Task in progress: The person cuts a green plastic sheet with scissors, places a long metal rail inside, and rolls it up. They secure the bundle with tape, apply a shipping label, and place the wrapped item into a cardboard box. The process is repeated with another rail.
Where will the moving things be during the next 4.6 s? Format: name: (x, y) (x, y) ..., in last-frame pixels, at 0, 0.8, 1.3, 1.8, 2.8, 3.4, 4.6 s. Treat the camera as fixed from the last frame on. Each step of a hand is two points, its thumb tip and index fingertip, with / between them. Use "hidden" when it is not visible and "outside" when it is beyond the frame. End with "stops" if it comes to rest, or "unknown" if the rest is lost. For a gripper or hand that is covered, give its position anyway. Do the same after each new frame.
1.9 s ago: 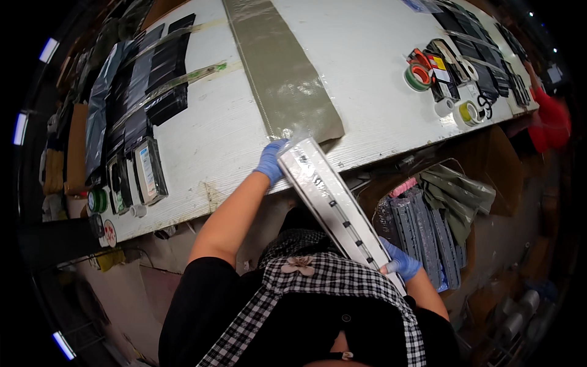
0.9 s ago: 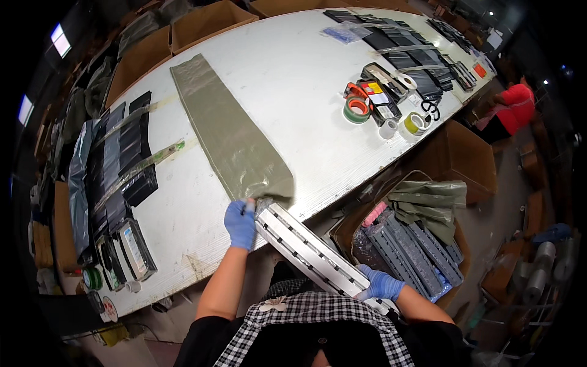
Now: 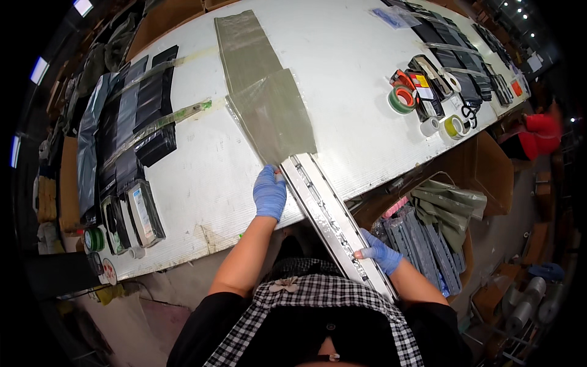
long silver metal rail pack: (334, 225) (335, 216) (279, 182) (287, 188) (282, 186) (282, 186) hidden
green plastic sleeve: (263, 96) (261, 91) (248, 63) (259, 68) (254, 64) (255, 77) (265, 103)
left hand: (278, 174)/(272, 170) (289, 176)/(291, 168) (244, 129)/(240, 122) (258, 196)/(259, 193) (248, 125)/(253, 130) (243, 134)/(250, 141) (238, 192)/(235, 198)
right hand: (358, 254)/(339, 233) (335, 220)/(336, 201) (273, 113)/(294, 107) (301, 178)/(310, 181) (286, 112)/(289, 122) (289, 114)/(288, 121) (326, 178)/(327, 179)

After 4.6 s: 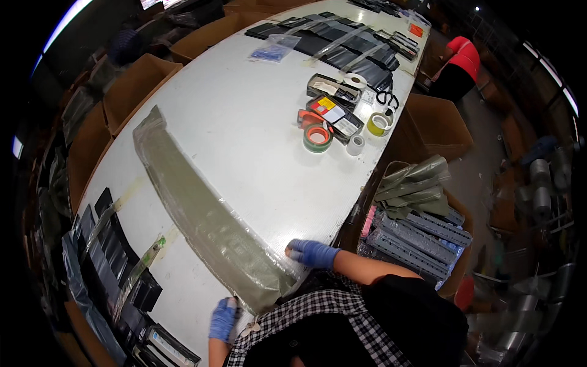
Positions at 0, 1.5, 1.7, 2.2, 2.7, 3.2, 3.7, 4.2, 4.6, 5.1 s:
green plastic sleeve: (204, 220) (185, 172) (185, 172) (185, 172) (185, 172) (209, 222) (205, 220) (205, 227) (231, 254) (242, 263)
red and yellow card: (323, 106) (323, 106) (317, 112) (318, 113) (306, 219) hidden hidden hidden hidden hidden
white printed paper slip: hidden (328, 159) (330, 152) (338, 140) (301, 231) hidden hidden hidden hidden hidden
left hand: (229, 300)/(230, 303) (321, 159)/(323, 151) (314, 133)/(310, 126) (309, 125)/(304, 131) (296, 243)/(290, 236) (257, 302)/(252, 295) (258, 298)/(255, 293) (231, 287)/(235, 282) (280, 317)/(276, 311) (281, 327)/(281, 324)
right hand: (288, 253)/(291, 250) (337, 155)/(338, 157) (338, 148)/(337, 147) (342, 139)/(342, 138) (304, 233)/(302, 226) (268, 294)/(269, 296) (222, 286)/(225, 284) (215, 287)/(216, 281) (250, 309)/(245, 300) (354, 287)/(349, 278)

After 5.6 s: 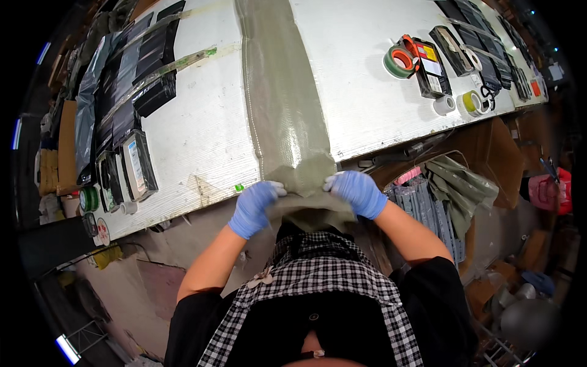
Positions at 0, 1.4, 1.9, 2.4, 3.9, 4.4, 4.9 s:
green plastic sleeve: (286, 101) (291, 112) (291, 102) (294, 113) (288, 128) (301, 115) (303, 107)
orange dispenser with green tape: (401, 59) (401, 59) (401, 59) (379, 122) (336, 188) (351, 171) (303, 225)
left hand: (274, 194)/(276, 186) (283, 218)/(280, 213) (313, 222)/(313, 221) (312, 220)/(315, 214) (274, 202)/(274, 189) (310, 172)/(348, 153) (334, 166)/(365, 138)
right hand: (339, 189)/(336, 185) (327, 194)/(328, 199) (383, 75)/(393, 64) (383, 133)/(394, 116) (333, 193)/(342, 180) (326, 182)/(322, 173) (291, 254)/(318, 220)

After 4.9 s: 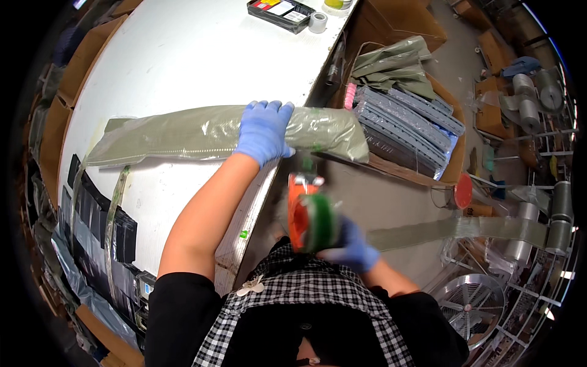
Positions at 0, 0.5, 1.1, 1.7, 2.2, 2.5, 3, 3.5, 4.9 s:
green plastic sleeve: (225, 134) (231, 142) (232, 143) (229, 140) (233, 138) (228, 142) (236, 137) (238, 133) (213, 158)
orange dispenser with green tape: (310, 213) (324, 169) (333, 139) (337, 193) (340, 184) (403, 116) (360, 77) (347, 64) (277, 68)
left hand: (289, 150)/(288, 107) (286, 174)/(293, 131) (287, 171)/(295, 129) (286, 170)/(290, 127) (289, 165)/(291, 123) (291, 164)/(292, 122) (291, 157)/(294, 115) (291, 149)/(291, 109) (132, 222)/(135, 208)
right hand: (324, 242)/(317, 198) (325, 148)/(310, 150) (344, 134)/(323, 138) (348, 167)/(329, 174) (350, 147)/(329, 156) (411, 115)/(384, 98) (379, 35)/(342, 50) (339, 60)/(335, 52) (353, 77)/(338, 78)

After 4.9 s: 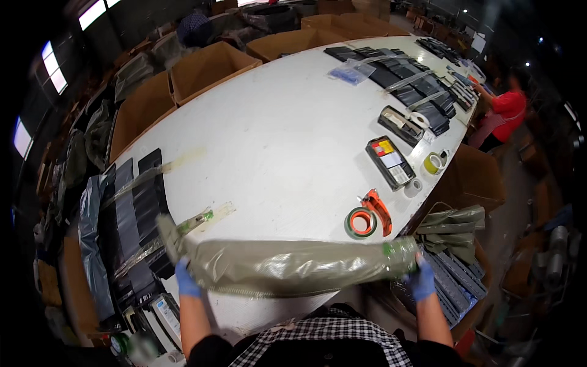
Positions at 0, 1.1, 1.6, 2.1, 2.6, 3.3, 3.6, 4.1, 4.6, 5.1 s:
green plastic sleeve: (289, 266) (303, 270) (304, 269) (288, 251) (300, 270) (307, 286) (295, 269) (304, 262) (295, 264) (301, 268)
white dispenser with yellow tape: (436, 162) (436, 162) (436, 162) (436, 162) (436, 162) (436, 162) (436, 162) (436, 162) (433, 172) (361, 335)
left hand: (185, 259)/(193, 250) (308, 317)/(311, 313) (304, 328)/(306, 327) (283, 320)/(281, 314) (296, 335)/(287, 331) (318, 353)/(316, 352) (300, 330)/(297, 332) (332, 329)/(333, 328) (330, 338)/(331, 336) (312, 344)/(333, 327)
right hand: (415, 250)/(404, 243) (360, 289)/(360, 281) (356, 292)/(354, 292) (344, 298)/(342, 292) (352, 300)/(355, 293) (372, 324)/(374, 321) (340, 302)/(342, 303) (420, 200)/(430, 202) (441, 173)/(439, 174) (375, 322)/(362, 313)

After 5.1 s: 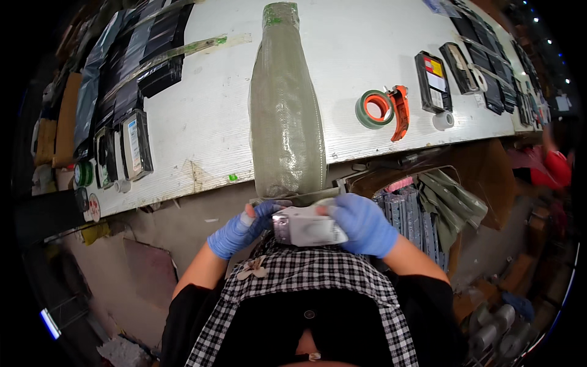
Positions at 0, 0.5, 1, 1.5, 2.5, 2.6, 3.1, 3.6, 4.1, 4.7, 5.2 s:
green plastic sleeve: (286, 110) (284, 117) (286, 129) (288, 126) (310, 120) (314, 122) (312, 119) (301, 114) (301, 113) (307, 117) (313, 121)
white dispenser with yellow tape: (310, 226) (290, 225) (339, 192) (320, 189) (379, 182) (373, 187) (395, 189) (408, 195) (446, 218) (404, 177) (396, 184)
left hand: (250, 207)/(287, 207) (263, 221)/(272, 212) (265, 196)/(270, 197) (249, 179)/(272, 162) (313, 180)/(350, 170) (313, 177)/(351, 165) (314, 178)/(348, 164) (315, 177)/(350, 162) (313, 176)/(348, 159) (310, 189)/(348, 159) (326, 206)/(350, 171)
right hand: (334, 226)/(327, 203) (313, 224)/(301, 209) (353, 191)/(350, 180) (317, 195)/(320, 188) (404, 178)/(391, 168) (382, 183)/(370, 173) (417, 185)/(402, 171) (437, 209)/(420, 180) (426, 213)/(436, 199) (400, 164)/(409, 161) (374, 181)/(396, 178)

